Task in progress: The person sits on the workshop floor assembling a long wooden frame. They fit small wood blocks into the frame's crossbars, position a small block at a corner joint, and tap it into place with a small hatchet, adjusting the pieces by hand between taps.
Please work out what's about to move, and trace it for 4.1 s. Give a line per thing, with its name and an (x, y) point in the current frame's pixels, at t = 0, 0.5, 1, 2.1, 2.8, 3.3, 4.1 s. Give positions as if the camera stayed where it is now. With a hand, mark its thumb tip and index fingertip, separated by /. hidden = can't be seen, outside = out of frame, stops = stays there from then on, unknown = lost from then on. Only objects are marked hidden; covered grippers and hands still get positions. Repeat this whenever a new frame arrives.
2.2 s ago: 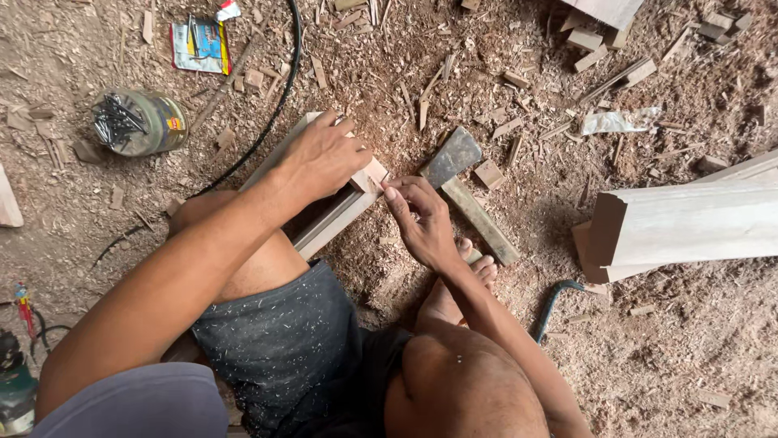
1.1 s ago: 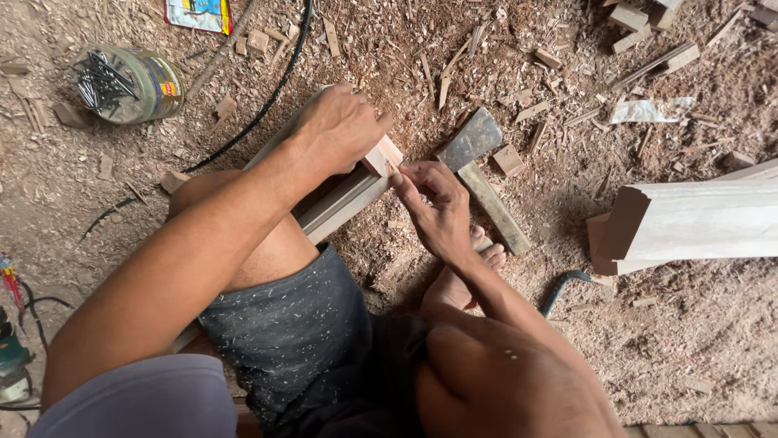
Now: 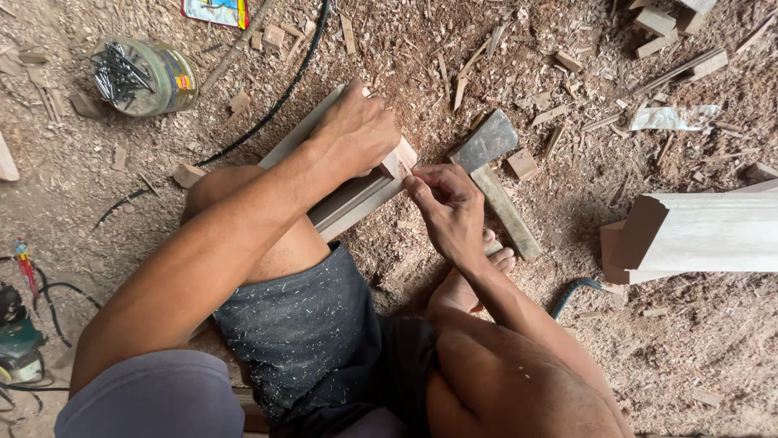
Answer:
small hatchet with wooden handle: (489, 179) (489, 179) (489, 179) (506, 173) (518, 158) (528, 138) (462, 199)
left hand: (375, 133)/(364, 138) (363, 131)/(353, 144) (371, 130)/(362, 142) (375, 142)/(361, 150) (380, 145)/(366, 156) stops
right hand: (411, 182)/(413, 180) (409, 184)/(411, 181) (406, 182)/(413, 186) (474, 193)/(486, 189) (495, 187)/(506, 185) (510, 130)/(494, 169) (454, 219)/(465, 211)

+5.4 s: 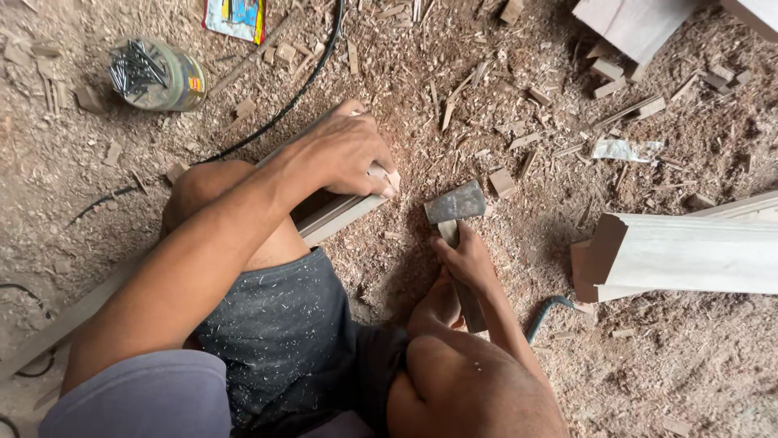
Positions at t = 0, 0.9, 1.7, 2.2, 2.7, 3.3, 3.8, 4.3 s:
long wooden frame: (310, 219) (233, 203) (255, 274) (251, 264) (242, 256) (221, 233) stops
small hatchet with wooden handle: (455, 235) (459, 231) (438, 258) (438, 258) (457, 236) stops
left hand: (388, 197)/(386, 180) (217, 220)/(199, 193) (241, 253)/(239, 230) (248, 246)/(236, 219) (246, 215)/(223, 185) (144, 90)/(141, 77) (169, 87)/(154, 93) (168, 81)/(167, 96)
right hand: (437, 241)/(447, 239) (447, 213)/(459, 201) (419, 195)/(423, 188) (410, 191)/(421, 178) (441, 237)/(470, 232) (434, 245)/(465, 248) (434, 248)/(465, 253) (438, 242)/(466, 252)

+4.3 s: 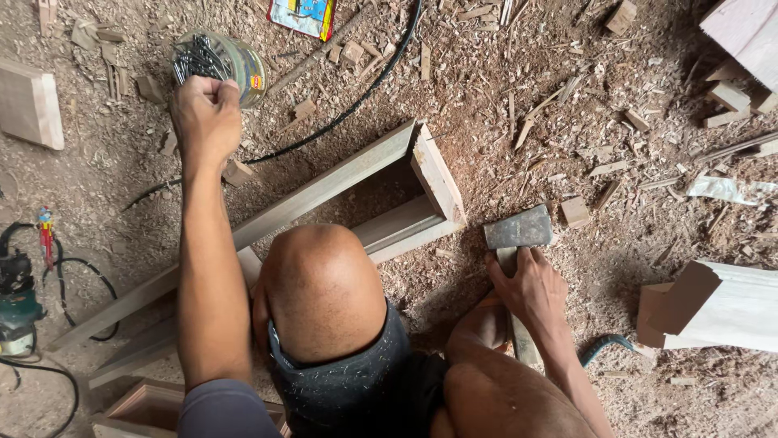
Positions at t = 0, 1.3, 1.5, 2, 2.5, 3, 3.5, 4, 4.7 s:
long wooden frame: (270, 231) (278, 282) (296, 306) (308, 286) (262, 250) (306, 232) (306, 232) (347, 210) (316, 210)
small hatchet with wooden handle: (513, 259) (516, 248) (530, 271) (525, 276) (510, 224) (540, 248) (551, 257) (570, 261) (558, 195)
left hand: (232, 76)/(229, 91) (230, 277)/(228, 258) (220, 280)/(220, 271) (202, 277)/(205, 279) (99, 299)/(132, 299) (169, 304)/(188, 312) (357, 145)/(359, 134) (434, 129)/(428, 123) (349, 92)/(350, 89)
right hand: (490, 260)/(519, 273) (483, 258)/(504, 243) (502, 286)/(521, 274) (494, 281)/(514, 281) (486, 231)/(486, 191) (510, 256)/(517, 230) (519, 264)/(533, 259) (543, 268)/(556, 267) (521, 210)/(538, 207)

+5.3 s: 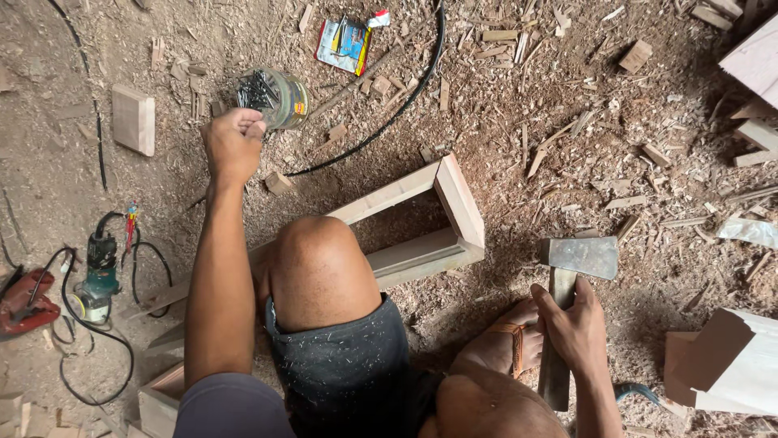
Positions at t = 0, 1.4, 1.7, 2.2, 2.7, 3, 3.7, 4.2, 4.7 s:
long wooden frame: (334, 225) (334, 225) (334, 225) (334, 225) (334, 225) (334, 225) (365, 233) (366, 236) (362, 242)
small hatchet with wooden handle: (566, 290) (560, 283) (555, 283) (557, 289) (553, 285) (549, 282) (549, 270) (545, 207) (543, 166)
small metal nail: hidden hidden hidden hidden hidden (262, 84) (456, 155) (459, 159) (453, 164)
left hand: (265, 115)/(262, 106) (281, 88)/(268, 71) (280, 96)/(271, 68) (256, 82)/(254, 66) (230, 88)/(229, 91) (264, 87)/(257, 79) (451, 163)/(445, 156) (454, 169)/(445, 166) (447, 172)/(438, 173)
right hand: (537, 289)/(556, 296) (528, 285)/(547, 292) (525, 285)/(541, 292) (526, 290)/(544, 296) (524, 288)/(540, 294) (521, 285)/(536, 293) (522, 277)/(535, 275) (533, 205)/(531, 211) (535, 162)/(525, 172)

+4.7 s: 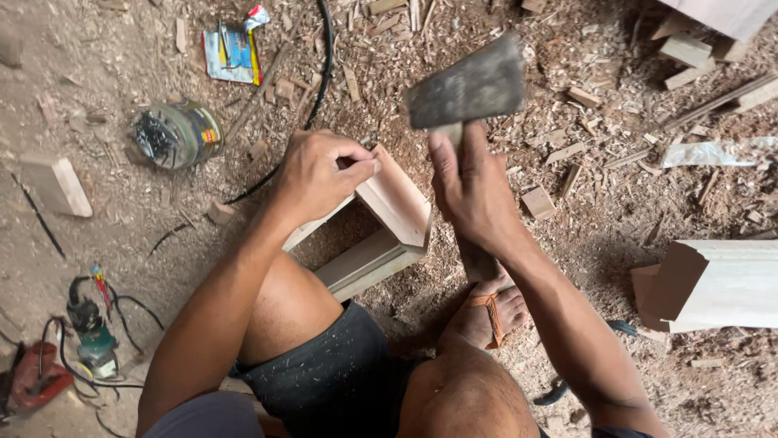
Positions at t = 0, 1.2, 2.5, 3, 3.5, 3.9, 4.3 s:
long wooden frame: (316, 249) (296, 258) (291, 262) (296, 254) (293, 257) (300, 255) (302, 248)
small hatchet with wooden handle: (459, 140) (443, 182) (469, 178) (460, 180) (449, 167) (417, 182) (417, 168)
left hand: (372, 164)/(364, 167) (422, 243)/(342, 193) (426, 227)/(368, 202) (405, 188)/(377, 201) (424, 209)/(371, 205) (406, 184)/(375, 178) (407, 184)/(368, 164)
right hand: (446, 142)/(446, 148) (416, 187)/(435, 194) (427, 197)/(458, 186) (434, 184)/(451, 189) (431, 172)/(445, 158) (408, 186)/(408, 151) (405, 180)/(419, 152)

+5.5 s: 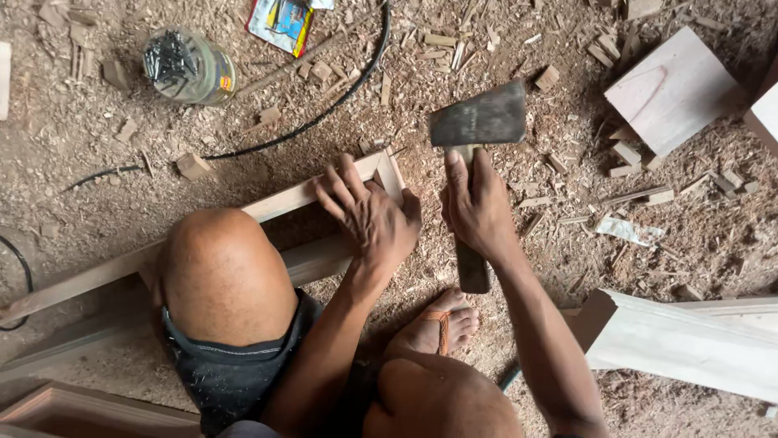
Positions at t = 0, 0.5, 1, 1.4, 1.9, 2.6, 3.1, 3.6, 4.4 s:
small hatchet with wooden handle: (468, 159) (491, 150) (451, 175) (448, 179) (466, 172) (456, 178) (459, 169) (472, 164) (429, 171)
left hand: (409, 191)/(371, 192) (405, 192)/(367, 186) (401, 195)/(364, 189) (395, 185)/(351, 183) (397, 189)/(356, 186) (409, 203)/(359, 194) (407, 208)/(358, 194) (403, 207)/(356, 190) (395, 208)/(356, 195)
right hand: (458, 155)/(457, 170) (479, 150)/(464, 166) (434, 177)/(441, 199) (431, 180)/(436, 201) (452, 172)/(446, 186) (442, 173)/(444, 196) (443, 164)/(442, 183) (466, 147)/(450, 173) (410, 171)/(420, 180)

